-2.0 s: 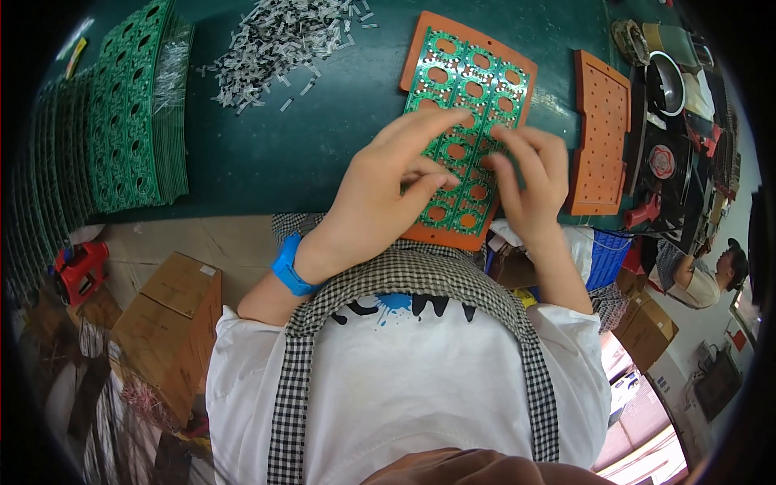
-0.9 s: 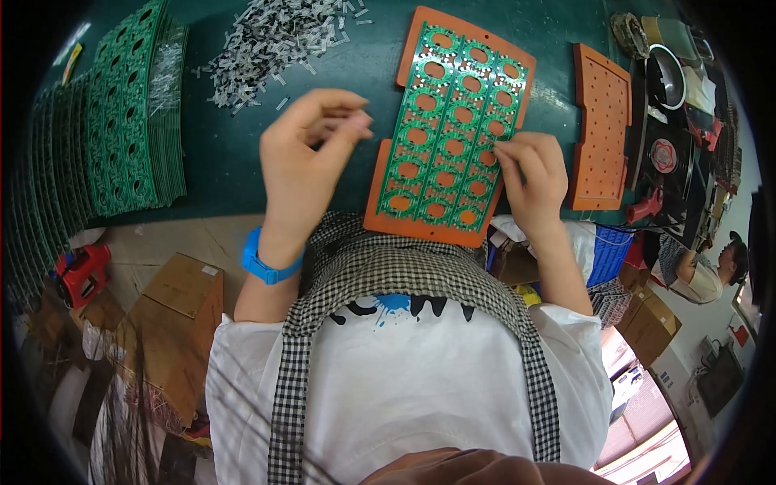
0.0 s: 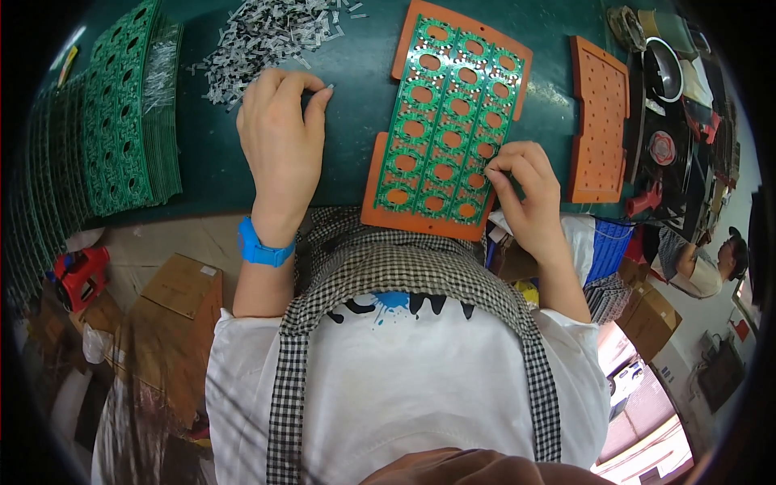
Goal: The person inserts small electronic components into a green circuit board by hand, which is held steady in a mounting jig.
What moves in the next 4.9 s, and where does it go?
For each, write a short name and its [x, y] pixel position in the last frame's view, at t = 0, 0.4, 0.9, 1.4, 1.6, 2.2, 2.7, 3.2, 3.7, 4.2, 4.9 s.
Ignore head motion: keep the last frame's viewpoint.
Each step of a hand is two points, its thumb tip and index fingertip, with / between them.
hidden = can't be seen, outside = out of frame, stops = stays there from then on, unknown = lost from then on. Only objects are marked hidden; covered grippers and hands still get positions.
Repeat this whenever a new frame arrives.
green circuit board panel: [452, 118] [452, 118] [452, 118] [452, 118] [452, 118] [452, 118] [452, 118] [452, 118] [452, 118] [480, 107] [530, 90]
orange perforated cover plate: [599, 120] [599, 120] [599, 120] [599, 120] [599, 120] [599, 120] [599, 120] [598, 119] [581, 126] [499, 121] [590, 144]
small electronic component: hidden hidden hidden hidden [280, 95] [279, 93] [323, 79] [400, 183] [304, 72] [318, 66] hidden
left hand: [327, 93]/[315, 86] [330, 94]/[322, 91] [443, 188]/[450, 147] [381, 134]/[361, 95] [286, 100]/[265, 90] [276, 96]/[271, 96] [308, 89]/[309, 76] [390, 184]/[390, 181] [305, 74]/[305, 66] [309, 74]/[310, 69] [281, 94]/[277, 67]
right hand: [494, 173]/[498, 167] [490, 172]/[495, 166] [480, 193]/[484, 170] [487, 193]/[490, 185] [484, 199]/[488, 193] [479, 204]/[485, 199] [484, 204]/[490, 191] [573, 123]/[604, 106] [563, 120]/[592, 90] [459, 117]/[501, 74] [592, 74]/[583, 78]

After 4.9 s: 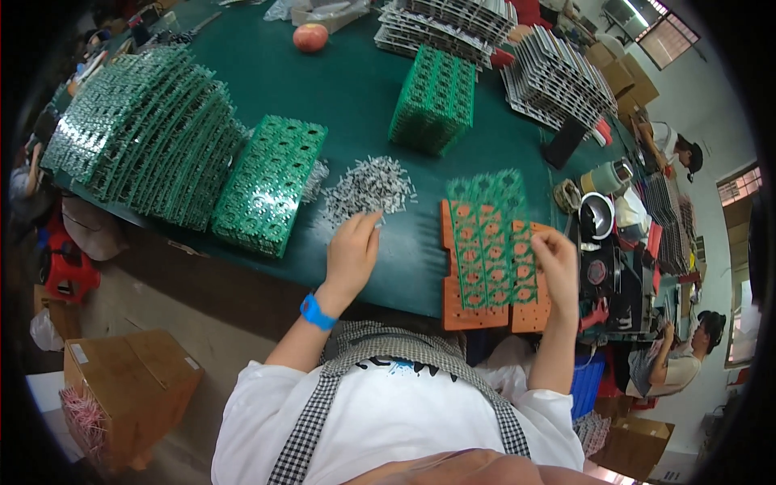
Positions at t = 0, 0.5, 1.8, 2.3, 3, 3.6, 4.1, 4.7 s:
green circuit board panel: [492, 239] [452, 80] [451, 85] [451, 85] [451, 85] [440, 78] [436, 80] [435, 97]
green circuit board panel: [270, 182] [274, 179] [386, 209] [459, 273] stops
orange mounting jig base: [475, 264] [475, 264] [460, 267] [459, 272] stops
left hand: [370, 230]/[373, 214] [256, 199]/[225, 184] [334, 245]/[319, 220] [436, 294]/[440, 262] [382, 34]/[385, 47] [394, 53]/[413, 77] [403, 47]/[405, 69] [408, 206]/[411, 197]
right hand: [531, 232]/[527, 237] [480, 87]/[477, 93] [475, 292]/[482, 273] [480, 265]/[491, 248] [509, 104]/[484, 115] [486, 88]/[454, 92] [488, 81]/[453, 85] [468, 235]/[473, 211]

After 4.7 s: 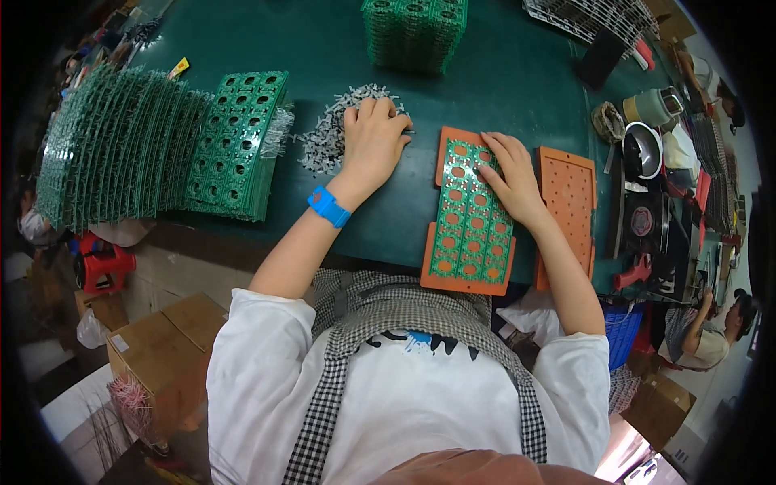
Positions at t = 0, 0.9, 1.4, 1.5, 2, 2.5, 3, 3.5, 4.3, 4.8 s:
small electronic component: hidden [454, 185] [466, 147] [467, 148] [462, 149] [458, 148] hidden hidden hidden hidden
small electronic component: hidden hidden hidden hidden hidden [422, 161] [428, 169] [465, 151] [466, 166] [463, 171]
small electronic component: hidden hidden hidden hidden hidden hidden hidden [419, 168] [423, 174] [430, 180]
left hand: [405, 137]/[406, 127] [447, 190]/[446, 170] [392, 144]/[383, 142] [394, 141]/[385, 140] [386, 138]/[382, 134] [418, 164]/[416, 150] [421, 174]/[426, 162] [399, 160]/[398, 155] [417, 177]/[423, 169] [430, 185]/[435, 161]
right hand: [483, 166]/[487, 136] [460, 187]/[462, 181] [473, 146]/[475, 144] [474, 147]/[475, 144] [472, 151]/[471, 145] [469, 155]/[470, 146] [435, 170]/[434, 165] [470, 147]/[469, 149] [472, 169]/[475, 163] [469, 176]/[469, 165]

